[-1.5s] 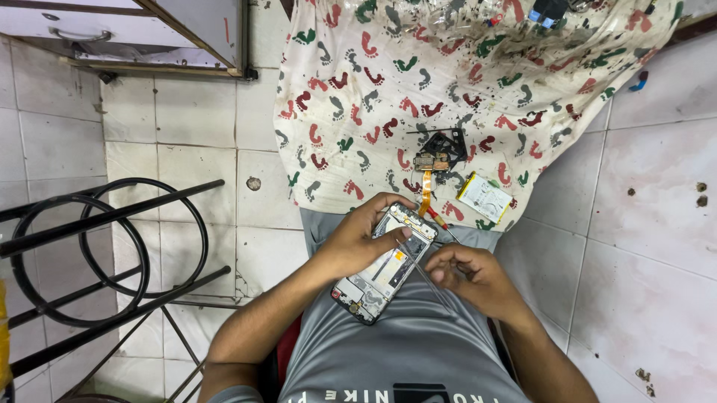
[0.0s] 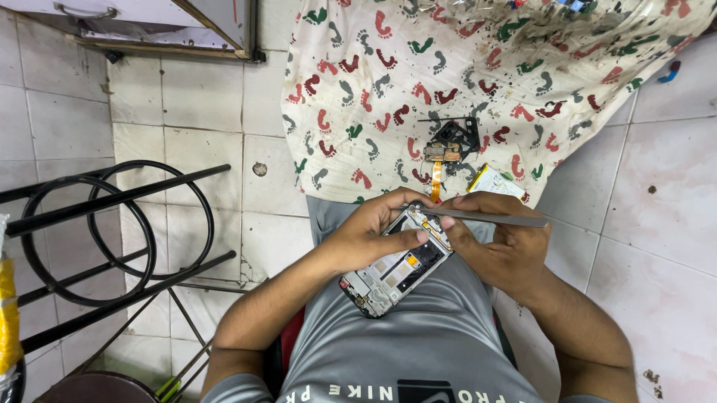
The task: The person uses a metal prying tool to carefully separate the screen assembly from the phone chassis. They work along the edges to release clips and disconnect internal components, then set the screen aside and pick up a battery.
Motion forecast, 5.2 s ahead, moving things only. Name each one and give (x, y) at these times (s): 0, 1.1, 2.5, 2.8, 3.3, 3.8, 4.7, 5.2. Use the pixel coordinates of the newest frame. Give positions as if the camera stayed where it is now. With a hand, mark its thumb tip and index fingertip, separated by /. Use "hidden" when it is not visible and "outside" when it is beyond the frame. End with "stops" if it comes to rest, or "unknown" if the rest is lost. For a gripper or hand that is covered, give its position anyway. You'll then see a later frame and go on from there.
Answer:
opened smartphone chassis: (397, 262) (403, 268) (400, 270) (401, 270) (397, 260) (397, 251) (420, 256) (423, 254)
long metal tweezers (prying tool): (484, 216) (491, 250) (490, 246) (494, 242) (517, 123) (550, 165) (550, 268) (547, 271)
left hand: (426, 237)/(435, 211) (410, 220)/(437, 218) (416, 220)/(439, 208) (421, 222)/(445, 208) (416, 217)/(440, 207) (412, 206)/(429, 185) (412, 222)/(416, 191) (416, 239)/(419, 211)
right hand: (449, 223)/(464, 202) (449, 230)/(463, 240) (449, 241)/(459, 232) (450, 242)/(463, 232) (496, 119)/(504, 115) (513, 163)/(536, 153) (501, 255)/(514, 242) (497, 252)/(506, 242)

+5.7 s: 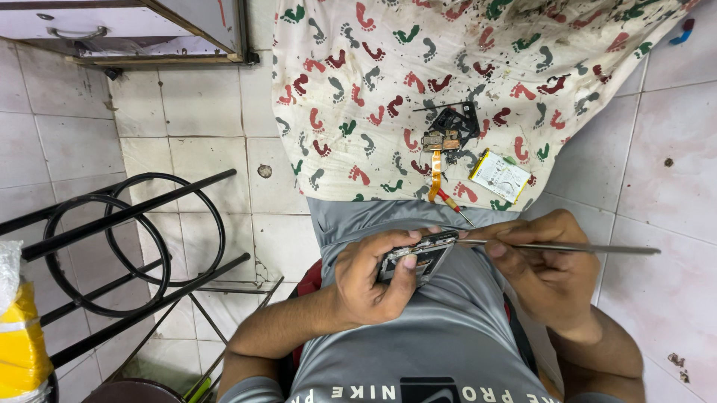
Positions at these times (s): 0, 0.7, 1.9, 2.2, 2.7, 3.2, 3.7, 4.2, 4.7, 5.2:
long metal tweezers (prying tool): (555, 246) (555, 224) (545, 202) (541, 201) (540, 194) (555, 222) (555, 219) (557, 219) (544, 200) (553, 214)
right hand: (502, 247)/(517, 236) (500, 240)/(510, 227) (493, 231)/(495, 223) (491, 232)/(494, 224) (495, 229)/(499, 219) (495, 246)/(504, 229) (497, 244)/(506, 230) (496, 243)/(500, 233) (497, 235)/(493, 225) (494, 242)/(497, 230)

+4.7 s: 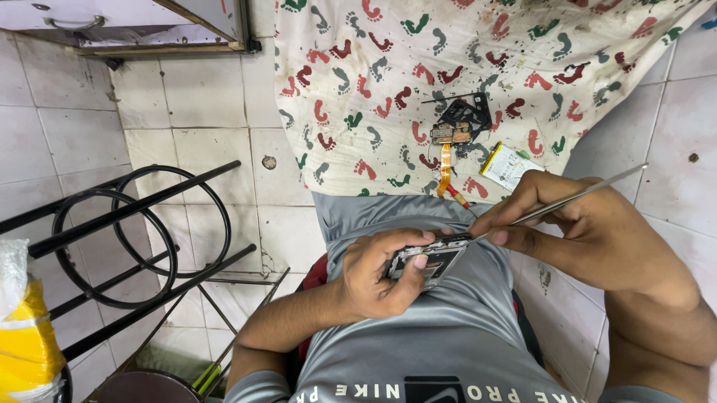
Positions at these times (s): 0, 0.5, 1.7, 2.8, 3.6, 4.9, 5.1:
opened smartphone chassis: (430, 259) (429, 258) (429, 254) (418, 267) (410, 222) stops
long metal tweezers (prying tool): (558, 204) (567, 219) (531, 192) (573, 236) (441, 204) (429, 211) (428, 211)
left hand: (423, 256)/(423, 236) (423, 255)/(423, 235) (434, 249)/(451, 235) (432, 250)/(433, 240) (410, 196)/(405, 184) (376, 210)/(399, 173) (378, 206)/(402, 182)
right hand: (506, 239)/(503, 229) (504, 247)/(507, 235) (495, 216)/(494, 214) (510, 254)/(513, 244) (418, 217)/(427, 218) (414, 225)/(425, 223) (413, 224)/(423, 222)

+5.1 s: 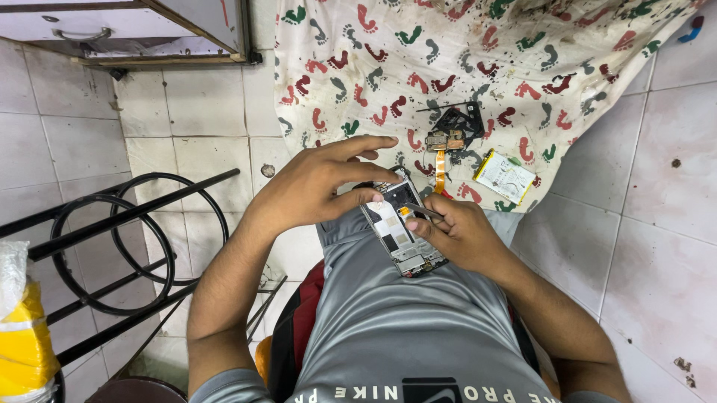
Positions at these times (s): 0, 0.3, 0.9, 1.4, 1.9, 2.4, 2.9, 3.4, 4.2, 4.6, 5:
opened smartphone chassis: (403, 223) (401, 222) (401, 221) (402, 221) (402, 221) (402, 222) (400, 223) (397, 223) (390, 226) (406, 218) (429, 215)
long metal tweezers (prying tool): (425, 212) (423, 213) (424, 209) (422, 211) (421, 211) (419, 211) (417, 212) (416, 212) (410, 213) (422, 202) (451, 201)
left hand: (377, 203)/(399, 178) (381, 194)/(387, 187) (374, 189)/(377, 186) (369, 195)/(387, 178) (367, 196)/(373, 185) (365, 191)/(372, 180) (361, 194)/(367, 185) (355, 192)/(369, 185) (356, 194)/(358, 188) (350, 171)/(354, 168) (392, 133)/(396, 128)
right hand: (410, 224)/(420, 223) (410, 227)/(423, 225) (411, 222)/(422, 221) (408, 223)/(425, 224) (407, 224)/(426, 224) (407, 225)/(425, 225) (406, 226)/(422, 223) (406, 226)/(425, 223) (401, 225)/(413, 220) (413, 217)/(427, 219) (435, 209)/(438, 214)

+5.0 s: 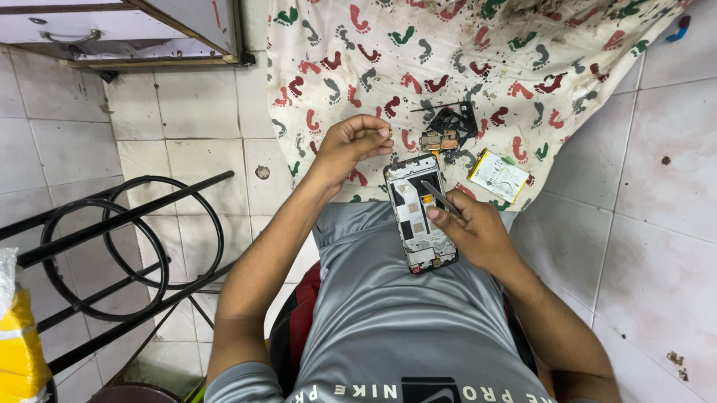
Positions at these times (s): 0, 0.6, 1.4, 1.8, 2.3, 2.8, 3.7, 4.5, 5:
opened smartphone chassis: (421, 214) (421, 215) (421, 188) (387, 165) (366, 166) (365, 187) (387, 182) (412, 198) (431, 193)
long metal tweezers (prying tool): (443, 200) (441, 200) (459, 166) (515, 225) (518, 272) (505, 306) (538, 279) (507, 275) (496, 236)
left hand: (384, 133)/(389, 128) (407, 129)/(394, 103) (378, 142)/(455, 145) (326, 135)/(414, 118) (285, 147)/(396, 124) (276, 171)/(412, 157) (317, 179)/(431, 146) (361, 240)/(444, 160) (383, 227)/(456, 163)
right hand: (427, 208)/(430, 213) (425, 206)/(426, 208) (458, 182)/(438, 180) (512, 234)/(485, 222) (498, 269)/(515, 255) (482, 296)/(496, 298) (483, 256)/(514, 248) (452, 260)/(490, 254) (446, 247)/(459, 232)

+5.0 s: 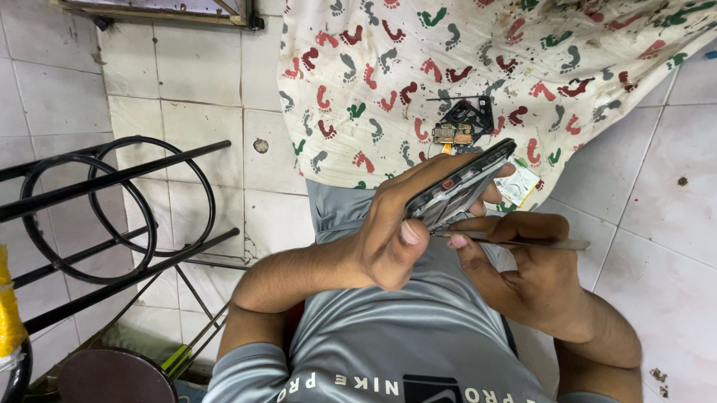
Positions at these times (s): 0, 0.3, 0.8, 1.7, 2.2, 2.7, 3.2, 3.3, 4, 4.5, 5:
opened smartphone chassis: (457, 191) (448, 186) (450, 189) (424, 170) (391, 141) (387, 140) (393, 148) (392, 152) (381, 168) (396, 177) (430, 165)
long metal tweezers (prying tool): (513, 240) (511, 220) (512, 221) (514, 227) (534, 155) (523, 150) (535, 260) (521, 250) (531, 292) (531, 295) (527, 267)
left hand: (405, 228)/(484, 159) (400, 210)/(478, 184) (404, 217)/(476, 173) (363, 152)/(470, 145) (329, 105)/(438, 106) (325, 101)/(430, 100) (327, 121)/(435, 107) (320, 134)/(433, 109) (346, 187)/(385, 118) (387, 211)/(402, 126) (458, 217)/(408, 125)
right hand: (458, 246)/(473, 231) (462, 239)/(477, 221) (465, 239)/(495, 215) (473, 241)/(483, 225) (507, 153)/(519, 146) (496, 143)/(508, 139) (479, 247)/(530, 232) (474, 247)/(523, 230) (466, 254)/(474, 252) (455, 260)/(466, 244) (455, 242)/(476, 249)

